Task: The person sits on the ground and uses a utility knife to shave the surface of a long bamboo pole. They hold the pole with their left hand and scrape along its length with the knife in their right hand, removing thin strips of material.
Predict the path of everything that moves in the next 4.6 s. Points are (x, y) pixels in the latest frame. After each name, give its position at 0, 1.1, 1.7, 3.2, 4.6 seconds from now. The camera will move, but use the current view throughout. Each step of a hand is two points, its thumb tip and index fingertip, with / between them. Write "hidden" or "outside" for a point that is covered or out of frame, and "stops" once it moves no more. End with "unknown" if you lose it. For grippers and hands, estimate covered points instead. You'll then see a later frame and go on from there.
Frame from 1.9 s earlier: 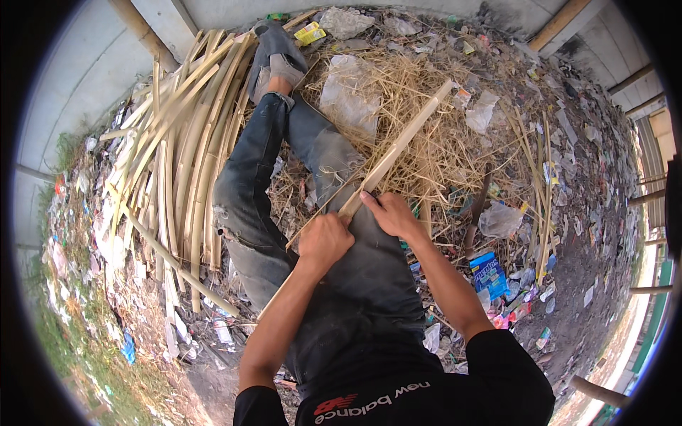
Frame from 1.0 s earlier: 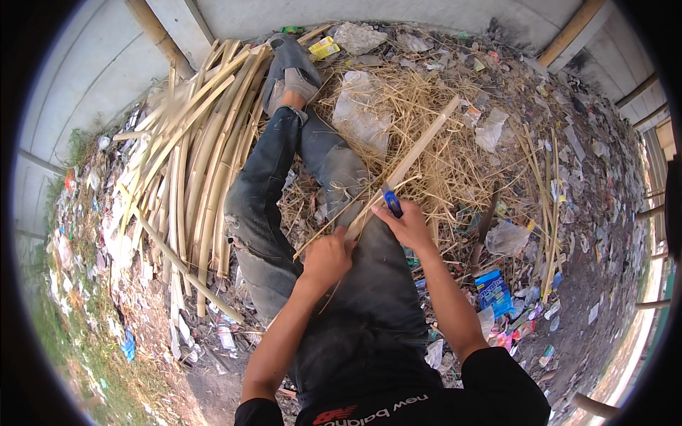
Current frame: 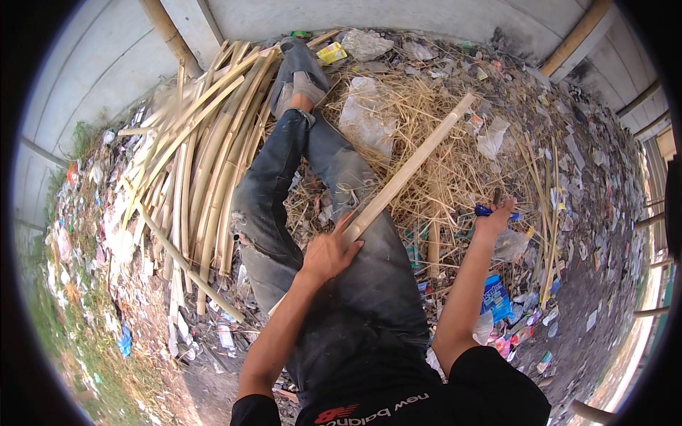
long flat bamboo strip: (371, 213) (375, 216) (355, 235) (367, 221) (324, 260)
blue utility knife: (494, 213) (381, 233) (384, 230) (382, 232) (454, 179)
left hand: (358, 241)/(348, 214) (364, 239)/(358, 223) (319, 285)/(315, 262) (345, 261)/(342, 234) (247, 331)/(244, 309)
right hand: (509, 195)/(498, 199) (377, 235)/(391, 243) (375, 234)/(389, 243) (372, 235)/(388, 243) (441, 176)/(448, 195)

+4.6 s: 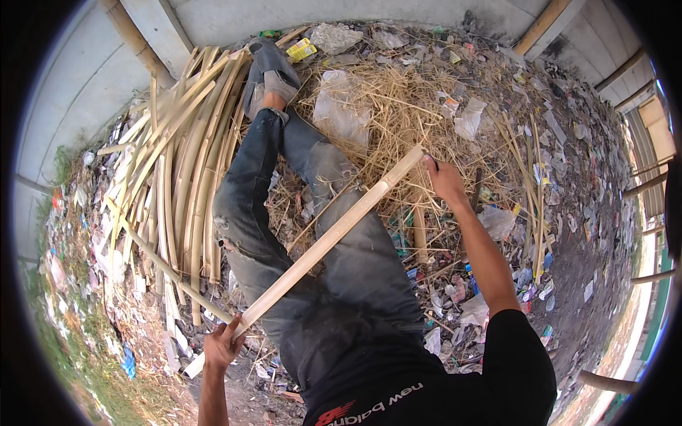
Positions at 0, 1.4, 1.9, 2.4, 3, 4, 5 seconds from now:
long flat bamboo strip: (311, 257) (305, 249) (310, 245) (321, 235) (351, 207) (343, 216) (344, 214)
blue utility knife: (434, 163) (404, 175) (367, 204) (398, 169) (382, 191) (370, 202) (394, 173)
left hand: (243, 335)/(237, 314) (225, 327)/(220, 317) (242, 315)/(237, 306) (278, 291)/(267, 290) (335, 232)/(322, 236) (324, 242)/(311, 244) (326, 242)/(315, 239)
right hand: (421, 161)/(429, 179) (392, 170)/(402, 190) (361, 195)/(374, 211) (384, 169)/(391, 190) (375, 188)/(383, 209) (370, 188)/(380, 206) (388, 170)/(396, 188)

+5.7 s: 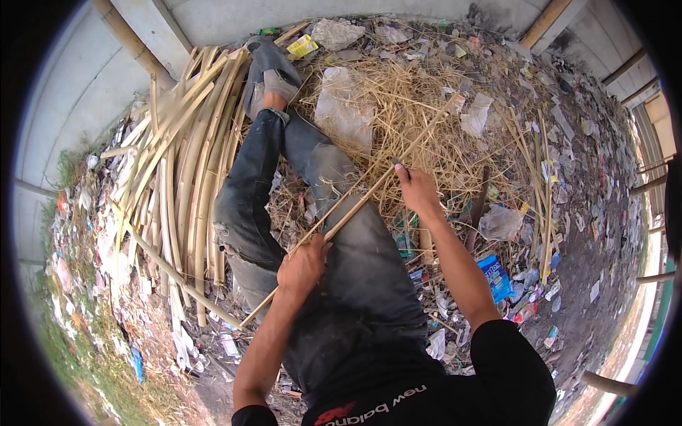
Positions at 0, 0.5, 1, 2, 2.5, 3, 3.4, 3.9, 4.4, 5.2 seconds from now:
long flat bamboo strip: (348, 216) (352, 215) (352, 218) (361, 208) (358, 215) (361, 208) (364, 204) (355, 213) (349, 224) (334, 237)
blue utility knife: (404, 170) (368, 214) (370, 214) (403, 178) (375, 213) (383, 202) (373, 212) (378, 205) (361, 230) (418, 170)
left hand: (328, 246)/(316, 245) (319, 266)/(307, 254) (318, 274)/(309, 267) (303, 283)/(307, 259) (297, 291)/(300, 266) (310, 279)/(313, 256) (315, 278)/(316, 254) (296, 294)/(295, 271) (275, 310)/(279, 283) (241, 329)/(242, 307)
right hand: (393, 171)/(399, 191) (360, 211)/(374, 227) (361, 210)/(375, 226) (398, 174)/(407, 192) (373, 206)/(388, 222) (373, 204)/(384, 220) (362, 211)/(382, 232) (374, 201)/(386, 211) (359, 226)/(375, 234) (406, 174)/(413, 191)

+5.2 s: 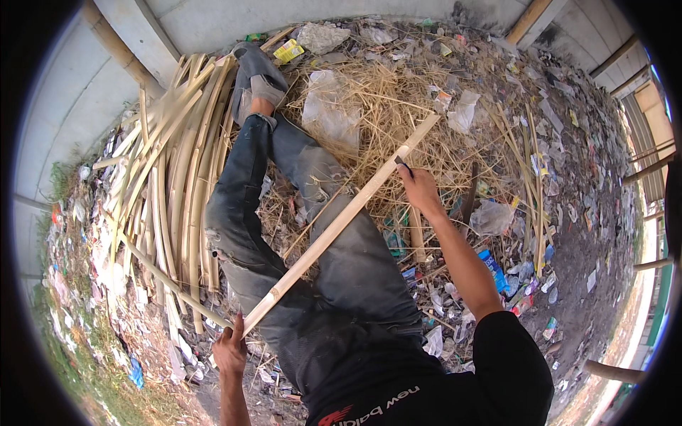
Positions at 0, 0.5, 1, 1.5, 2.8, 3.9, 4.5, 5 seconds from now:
long flat bamboo strip: (326, 239) (331, 233) (345, 217) (320, 244) (308, 255) (299, 258) (302, 254) (301, 260)
blue utility knife: (406, 168) (386, 187) (369, 207) (409, 169) (375, 215) (393, 179) (392, 175) (378, 208)
left hand: (237, 334)/(238, 312) (258, 317)/(261, 290) (291, 292)/(292, 262) (224, 345)/(220, 325) (311, 267)/(310, 242) (306, 259)/(303, 245) (305, 259)/(304, 248) (304, 267)/(302, 249)
right hand: (394, 173)/(402, 190) (377, 190)/(386, 206) (361, 214)/(373, 227) (394, 164)/(398, 177) (373, 212)/(387, 218) (377, 185)/(388, 202) (379, 179)/(394, 198) (378, 195)/(392, 209)

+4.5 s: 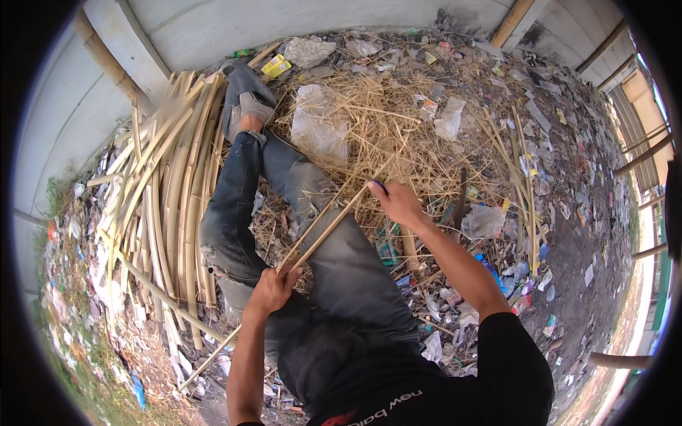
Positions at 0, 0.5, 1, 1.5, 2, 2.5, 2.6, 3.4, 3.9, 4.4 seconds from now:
long flat bamboo strip: (295, 267) (295, 274) (292, 276) (295, 284) (297, 284) (297, 282) (294, 281) (292, 290) stops
blue utility knife: (379, 185) (367, 219) (417, 169) (415, 190) (365, 229) (374, 210) (388, 195) (409, 185) (362, 221) (375, 198)
left hand: (299, 272)/(297, 262) (298, 281)/(295, 263) (299, 283)/(295, 264) (297, 292)/(283, 280) (302, 290)/(286, 285) (308, 286)/(292, 277) (305, 285)/(290, 275) (297, 296)/(283, 289) stops
right hand: (367, 191)/(383, 208) (367, 206)/(382, 219) (400, 169)/(410, 190) (405, 189)/(413, 201) (366, 226)/(374, 229) (365, 213)/(380, 216) (386, 193)/(397, 206) (392, 192)/(401, 200) (365, 210)/(372, 211) (369, 199)/(377, 201)

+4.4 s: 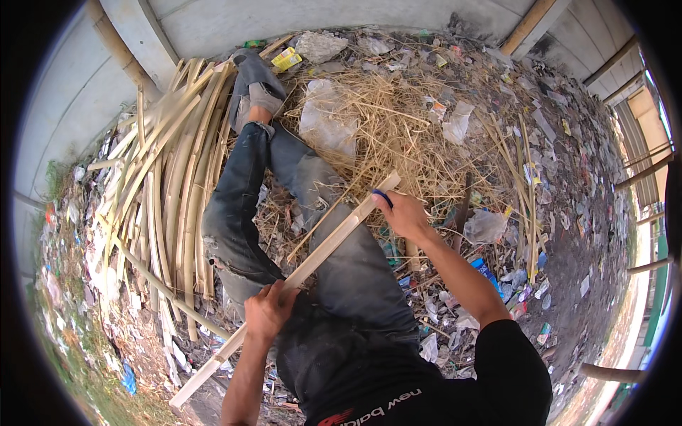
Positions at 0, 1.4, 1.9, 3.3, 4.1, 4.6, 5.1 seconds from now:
blue utility knife: (384, 197) (398, 208) (372, 233) (409, 187) (404, 186) (389, 202) (380, 205)
left hand: (296, 294)/(281, 283) (289, 293)/(286, 270) (297, 290)/(299, 268) (295, 292)/(296, 272) (296, 284)/(296, 278) (298, 282)/(298, 276) (302, 280)/(301, 278)
right hand: (377, 197)/(385, 200) (389, 207)/(397, 213) (368, 230)/(379, 231) (396, 183)/(400, 203) (397, 183)/(398, 192) (378, 200)/(384, 219) (366, 207)/(372, 223)

